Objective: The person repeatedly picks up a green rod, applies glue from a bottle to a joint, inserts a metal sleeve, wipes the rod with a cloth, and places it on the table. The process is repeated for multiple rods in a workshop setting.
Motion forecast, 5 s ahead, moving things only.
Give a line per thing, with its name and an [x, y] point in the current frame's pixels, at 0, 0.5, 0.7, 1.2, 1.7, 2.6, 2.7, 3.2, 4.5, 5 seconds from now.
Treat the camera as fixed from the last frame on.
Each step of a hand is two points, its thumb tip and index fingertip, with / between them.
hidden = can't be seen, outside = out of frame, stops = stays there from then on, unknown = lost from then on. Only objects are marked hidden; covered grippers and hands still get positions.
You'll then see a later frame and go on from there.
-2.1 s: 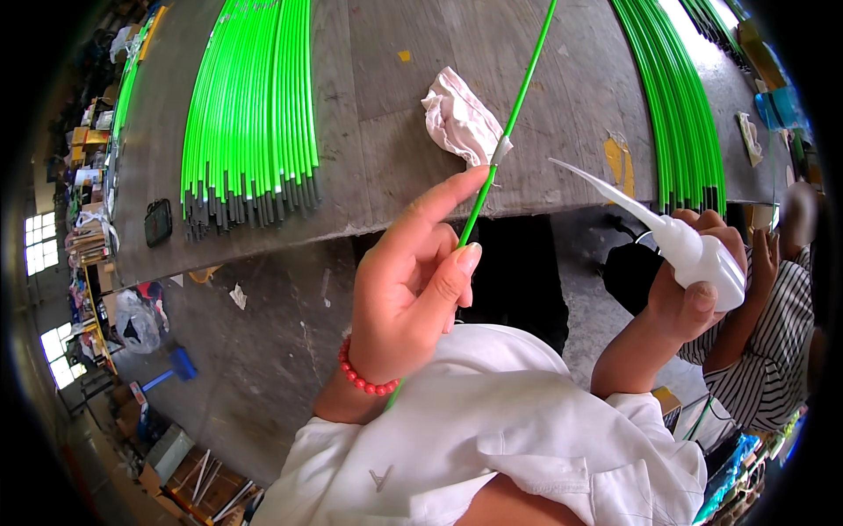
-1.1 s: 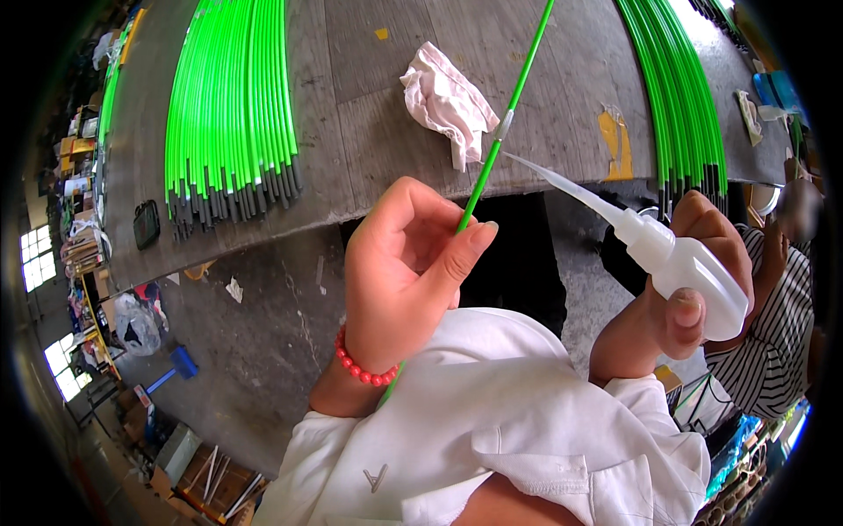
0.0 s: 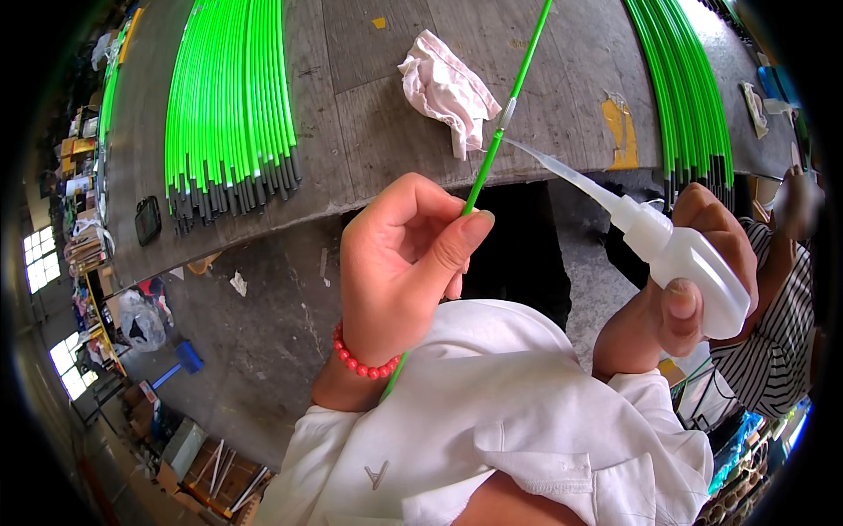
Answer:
green rod with sleeve: [502, 129] [496, 134] [491, 132] [433, 124] [450, 135] [500, 223] [493, 218] [392, 143] [482, 172] [460, 180]
white glue bottle: [685, 266] [684, 270] [702, 258] [635, 107] [606, 121] stops
crumpled white cloth: [447, 88] [447, 88] [447, 88] [447, 88] [447, 88] [447, 88] [447, 88] [447, 88] [427, 167] [470, 163]
left hand: [483, 220]/[466, 228] [463, 216]/[473, 237] [457, 216]/[476, 244] [412, 200]/[437, 208] [415, 217]/[447, 233] [455, 271]/[470, 293] [458, 260]/[467, 279] [374, 193]/[398, 202] [449, 267]/[439, 267] [421, 265]/[430, 277]
right hand: [640, 328]/[679, 246] [658, 301]/[676, 258] [707, 299]/[695, 228] [621, 107]/[621, 90] [671, 158]/[682, 129] [525, 209]/[497, 210] [504, 200]/[504, 206] [474, 123]/[496, 110] [476, 209]/[462, 210] [514, 183]/[486, 166]

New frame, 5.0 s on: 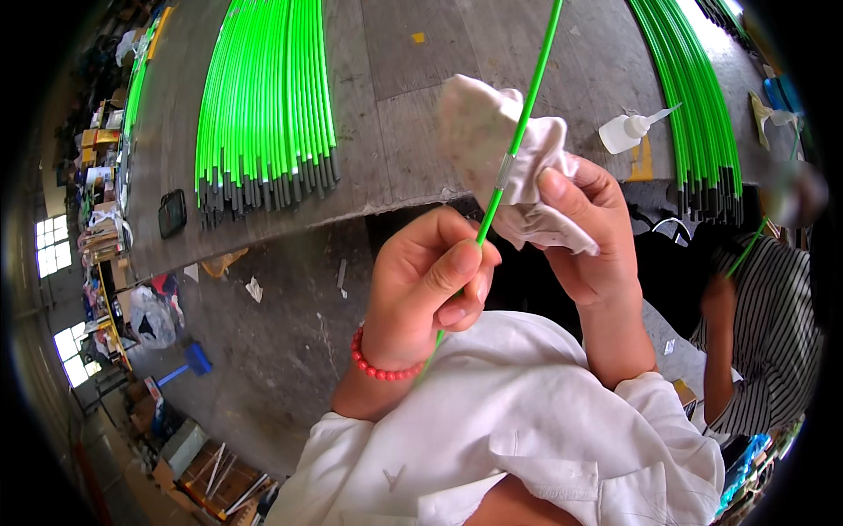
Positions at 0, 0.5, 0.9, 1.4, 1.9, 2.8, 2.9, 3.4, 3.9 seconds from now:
green rod with sleeve: [504, 175] [503, 174] [509, 175] [496, 167] [487, 183] [529, 207] [528, 198] [527, 196] [520, 201]
crumpled white cloth: [514, 160] [492, 170] [494, 174] [543, 184] [564, 181] [501, 258] [507, 238] [529, 260] [550, 276]
left hand: [469, 248]/[473, 263] [483, 252]/[475, 265] [484, 254]/[482, 271] [476, 253]/[471, 246] [459, 276]/[451, 272] [485, 284]/[493, 281] [494, 293]/[481, 285] [461, 287]/[489, 295] [447, 287]/[476, 319]
right hand: [551, 179]/[526, 165] [518, 202]/[501, 177] [509, 212]/[491, 182] [568, 206]/[578, 189] [597, 193]/[561, 154] [506, 256]/[501, 254] [521, 246]/[504, 231] [531, 261]/[518, 239] [563, 214]/[529, 212]

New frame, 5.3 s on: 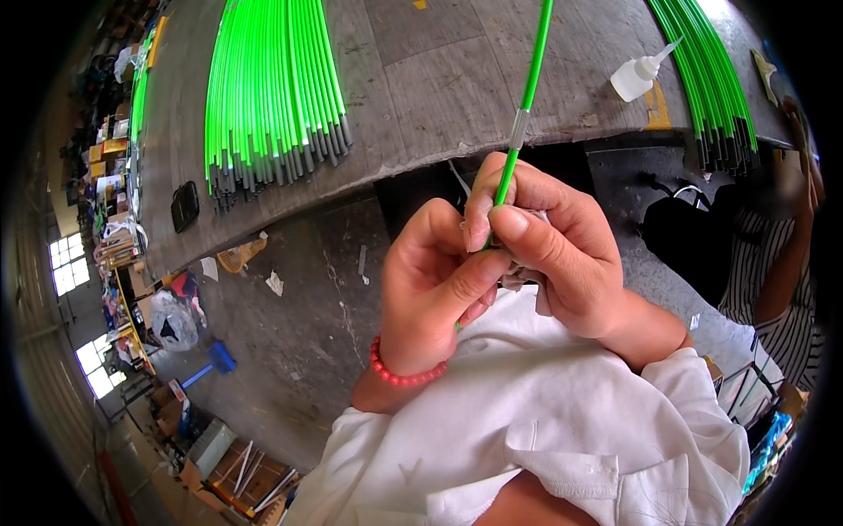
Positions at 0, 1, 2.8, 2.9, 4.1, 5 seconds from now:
green rod with sleeve: [515, 147] [484, 136] [523, 141] [523, 140] [518, 133] [305, 181]
crumpled white cloth: [524, 256] [504, 243] [530, 233] [530, 235] [530, 246] [412, 25]
left hand: [498, 253]/[466, 254] [449, 230]/[486, 225] [507, 262]/[465, 259] [505, 261]/[464, 260] [469, 249]/[468, 261] [340, 292]/[327, 269]
right hand: [512, 208]/[485, 245] [501, 187]/[478, 216] [550, 157]/[506, 206] [549, 159]/[505, 208] [512, 220]/[473, 242] [492, 55]/[493, 34]

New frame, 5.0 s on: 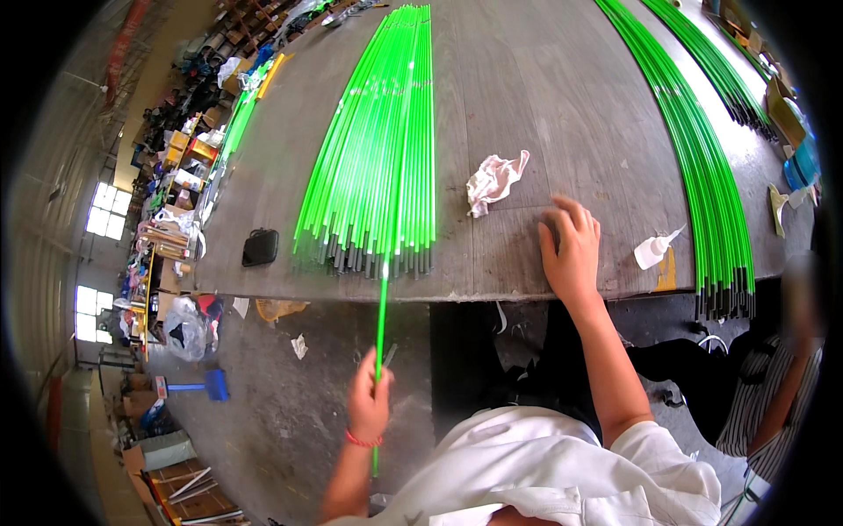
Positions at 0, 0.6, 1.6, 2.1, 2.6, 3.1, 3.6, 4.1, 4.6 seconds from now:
green rod with sleeve: [385, 279] [420, 108] hidden hidden hidden hidden hidden hidden hidden
green rod with sleeve: hidden hidden hidden hidden [713, 166] [662, 225] [555, 250] [574, 207] [519, 240]
left hand: [384, 375]/[380, 354] [420, 186]/[411, 165] outside [525, 404]/[538, 402] [557, 383]/[575, 365] [508, 382]/[508, 384] [427, 378]/[427, 340] [574, 237]/[575, 180] [505, 274]/[509, 230]
right hand: [552, 224]/[556, 207] [542, 233]/[543, 232] [556, 262]/[548, 254] [711, 260]/[720, 262] [702, 272]/[706, 292] [602, 294]/[599, 304] [489, 363]/[490, 368] [493, 399]/[501, 384] [639, 249]/[655, 234]

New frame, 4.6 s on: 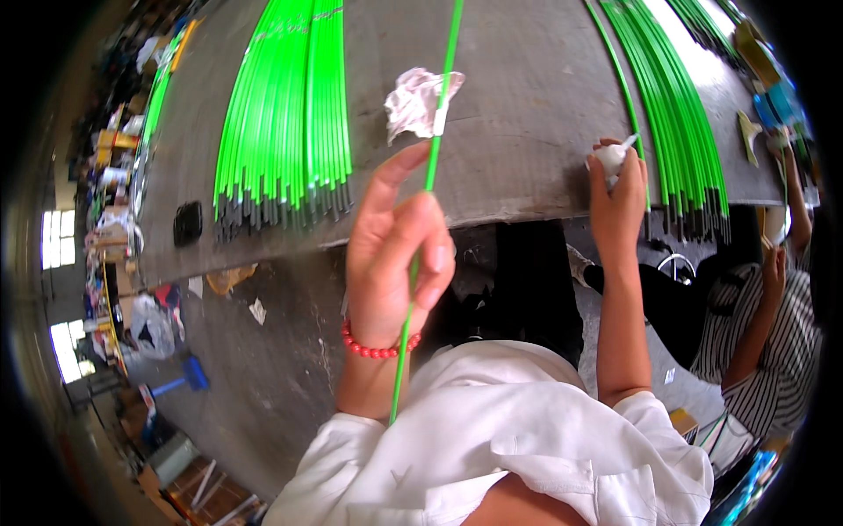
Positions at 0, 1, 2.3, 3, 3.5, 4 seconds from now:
green rod with sleeve: [433, 158] [475, 211] [497, 210] [492, 214] [442, 204] [450, 196]
white glue bottle: [610, 159] [662, 247] [659, 302] [659, 307] [658, 201] [598, 166]
left hand: [418, 203]/[421, 148] [459, 293]/[458, 224] [484, 289]/[464, 280] [464, 282]/[472, 292] [433, 260]/[444, 267] [434, 257]/[450, 260]
right hand: [592, 161]/[610, 144] [664, 273]/[678, 202] [648, 334]/[662, 285] [645, 337]/[659, 288] [673, 221]/[672, 178] [578, 162]/[589, 146]

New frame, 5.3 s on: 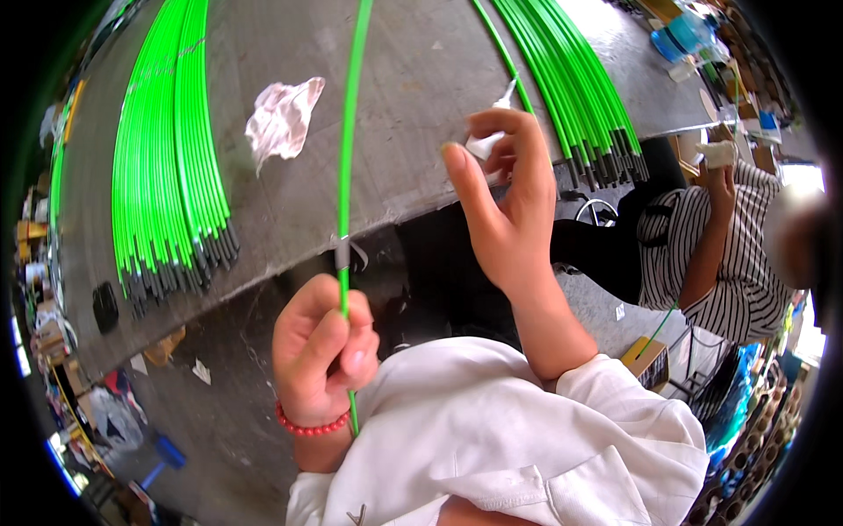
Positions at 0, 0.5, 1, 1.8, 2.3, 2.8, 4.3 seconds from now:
green rod with sleeve: [342, 250] [328, 213] [348, 199] [422, 247] [372, 237] [243, 241] [339, 226]
white glue bottle: [487, 135] [465, 123] [453, 109] [468, 116] stops
crumpled white cloth: [282, 118] [282, 118] [282, 118] [282, 118] [282, 118] [282, 118] [335, 238]
left hand: [328, 315]/[355, 318] [329, 298]/[351, 302] [360, 279]/[374, 282] [396, 304]/[407, 322] [376, 288]/[371, 303] [247, 282]/[262, 288] [324, 300]/[329, 304]
right hand: [451, 154]/[481, 134] [446, 128]/[489, 111] [439, 115]/[470, 106] [422, 239]/[417, 245] [354, 236]/[387, 243] [273, 158]/[285, 134] [365, 250]/[344, 222]

